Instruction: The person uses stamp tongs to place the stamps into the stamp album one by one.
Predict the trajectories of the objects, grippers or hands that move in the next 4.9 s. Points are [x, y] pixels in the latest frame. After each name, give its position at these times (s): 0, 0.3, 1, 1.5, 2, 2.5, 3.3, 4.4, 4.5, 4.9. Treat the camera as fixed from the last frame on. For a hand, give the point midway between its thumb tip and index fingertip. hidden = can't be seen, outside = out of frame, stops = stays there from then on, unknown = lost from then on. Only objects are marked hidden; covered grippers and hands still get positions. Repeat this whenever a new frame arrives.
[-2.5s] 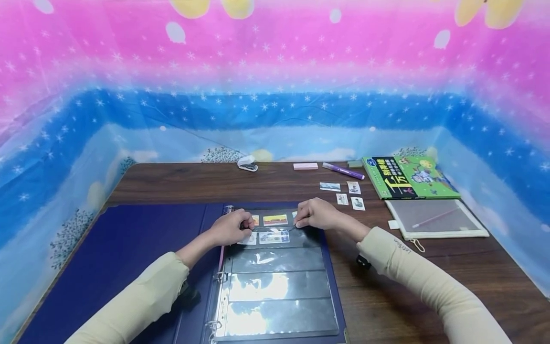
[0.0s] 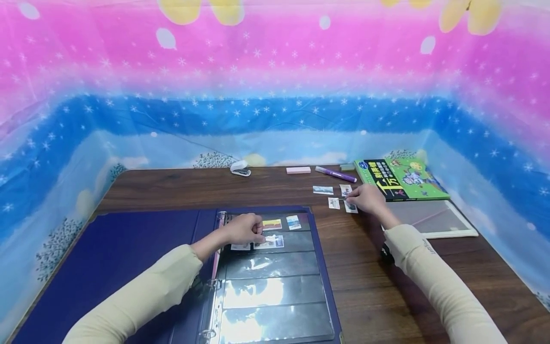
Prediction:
metal stamp tongs: [345, 198] [345, 197] [313, 198] [304, 220] [306, 229] [308, 230] [310, 224] [335, 188] stops
small white stamp with pale drawing: [333, 204] [334, 202] [301, 205] [292, 227] [296, 237] stops
left hand: [257, 235] [258, 235] [263, 235] [263, 233] [264, 233] [264, 233] [262, 238] [241, 254] [241, 255] [239, 258]
right hand: [338, 197] [339, 195] [308, 196] [299, 216] [301, 225] [303, 225] [308, 220] [328, 187] stops

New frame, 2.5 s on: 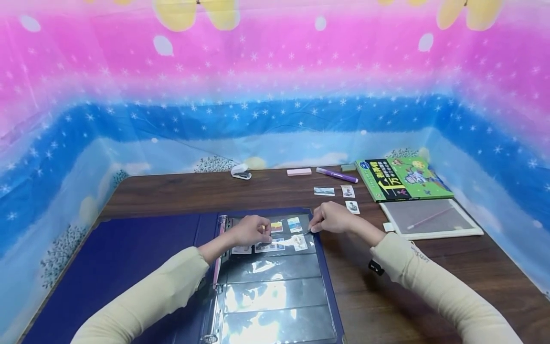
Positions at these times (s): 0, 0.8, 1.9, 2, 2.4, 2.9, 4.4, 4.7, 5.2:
metal stamp tongs: [308, 232] [311, 226] [336, 188] [337, 189] [339, 188] [338, 189] [270, 250] [265, 253] [262, 255]
wide light-blue landscape stamp: [324, 192] [324, 192] [324, 192] [324, 192] [324, 191] [323, 190] [253, 259] [247, 263] [243, 266]
left hand: [265, 236] [263, 241] [242, 257] [242, 259] [240, 261] [238, 262] [237, 255] stops
right hand: [303, 227] [309, 221] [329, 188] [330, 188] [332, 189] [331, 189] [266, 245] [262, 249] [257, 251]

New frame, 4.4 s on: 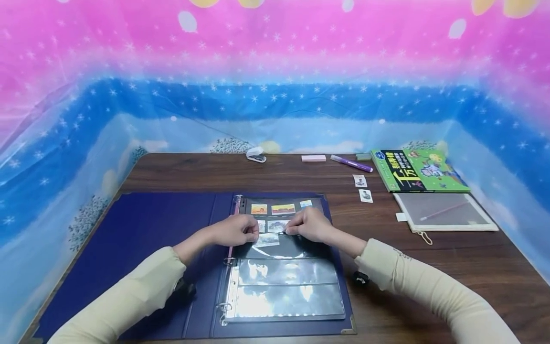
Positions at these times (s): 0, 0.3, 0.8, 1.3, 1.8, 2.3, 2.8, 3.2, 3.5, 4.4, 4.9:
metal stamp tongs: [284, 233] [279, 236] [276, 237] [294, 209] [356, 174] [369, 175] [369, 179] [366, 179] [365, 179] [340, 168] [300, 206]
wide light-blue landscape stamp: [268, 240] [262, 244] [258, 246] stops
small pinkish figure stamp: [360, 181] [360, 181] [360, 181] [360, 181] [360, 181] [360, 181] [360, 181] [359, 183] [357, 184] [328, 176] [287, 216]
left hand: [252, 235] [251, 235] [251, 235] [253, 236] [253, 236] [254, 237] [253, 237] [253, 237] [253, 237] [258, 236] [267, 238]
right hand: [280, 228] [276, 231] [271, 233] [292, 209] [350, 174] [363, 174] [363, 179] [359, 179] [358, 179] [334, 170] [297, 206]

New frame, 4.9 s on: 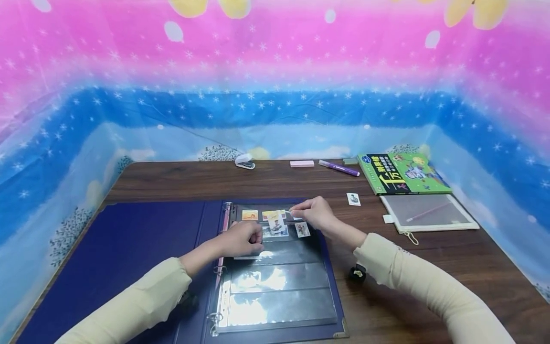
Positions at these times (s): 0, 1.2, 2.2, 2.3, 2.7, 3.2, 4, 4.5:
metal stamp tongs: [289, 211] [289, 241] [365, 195] [366, 195] [364, 196] [361, 195] [310, 210] [304, 236]
small pinkish figure stamp: [276, 222] [274, 252] stops
small white stamp with dark figure: [353, 199] [353, 199] [353, 199] [353, 199] [353, 199] [350, 199] [299, 216] [291, 243]
left hand: [257, 244] [256, 242] [259, 242] [259, 243] [258, 243] [259, 243] [270, 241] [271, 242]
right hand: [286, 211] [286, 236] [356, 194] [359, 195] [357, 195] [354, 195] [307, 209] [301, 232]

